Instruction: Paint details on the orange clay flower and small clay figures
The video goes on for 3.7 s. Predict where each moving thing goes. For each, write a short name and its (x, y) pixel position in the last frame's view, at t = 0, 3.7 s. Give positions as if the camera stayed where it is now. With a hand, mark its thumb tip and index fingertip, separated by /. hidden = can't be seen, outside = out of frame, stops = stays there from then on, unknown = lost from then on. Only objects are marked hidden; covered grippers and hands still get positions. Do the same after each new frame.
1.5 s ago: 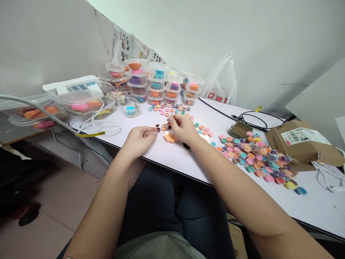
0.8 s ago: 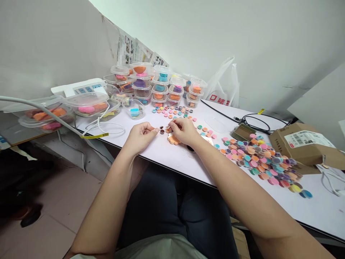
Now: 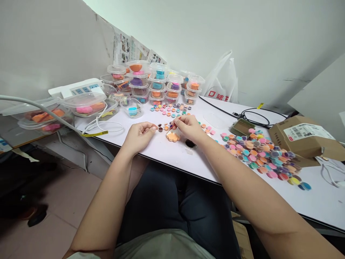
left hand: (160, 129)/(158, 130) (240, 130)/(239, 129)

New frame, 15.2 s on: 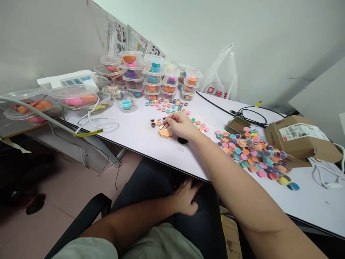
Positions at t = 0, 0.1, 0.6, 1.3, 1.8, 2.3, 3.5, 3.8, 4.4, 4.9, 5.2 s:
thin paintbrush: (164, 123) (165, 122) (168, 124) (170, 120) (169, 120) (172, 118) (172, 122) (171, 123) (163, 119) stops
left hand: (198, 207)/(203, 184) (204, 224)/(219, 206) (187, 194)/(182, 194) (170, 139)/(155, 121) (175, 138)/(154, 120) (174, 139)/(157, 120) (198, 190)/(195, 177) outside/(224, 251) (186, 198)/(194, 193) (153, 126)/(153, 118) (154, 126)/(153, 123)
right hand: (168, 120)/(165, 124) (169, 121)/(165, 124) (169, 122)/(166, 125) (171, 118)/(167, 120) (171, 117)/(167, 120) (176, 117)/(172, 118) (175, 118)/(173, 122) (174, 118)/(172, 121) (164, 115)/(162, 120) stops

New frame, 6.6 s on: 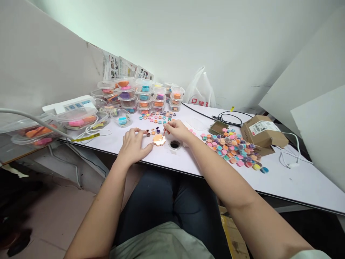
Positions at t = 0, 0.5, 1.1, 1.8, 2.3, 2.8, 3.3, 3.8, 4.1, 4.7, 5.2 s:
thin paintbrush: (164, 131) (162, 132) (164, 131) (163, 127) (156, 129) (155, 131) (155, 129) (161, 131) (161, 131) (163, 132) (165, 134)
left hand: (152, 143)/(147, 133) (153, 145)/(149, 133) (154, 147)/(150, 135) (146, 140)/(140, 130) (151, 135)/(148, 134) (151, 136)/(148, 133) (151, 137)/(149, 133) (152, 137)/(149, 133) (152, 137)/(149, 132) (151, 137)/(148, 133) (149, 141)/(145, 130)
right hand: (163, 124)/(168, 133) (161, 125)/(163, 133) (163, 125)/(163, 132) (162, 122)/(161, 127) (157, 127)/(156, 131) (157, 127)/(156, 131) (158, 128)/(156, 131) (162, 126)/(162, 131) (161, 127)/(161, 132) (163, 130)/(163, 133) (163, 131)/(164, 134)

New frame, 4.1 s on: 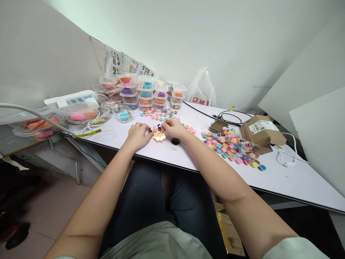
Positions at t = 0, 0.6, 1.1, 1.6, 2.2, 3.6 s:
left hand: (152, 133)/(150, 129) (152, 133)/(149, 130) (150, 137)/(146, 126) (162, 143)/(156, 131) (162, 142)/(156, 135) (162, 142)/(154, 138)

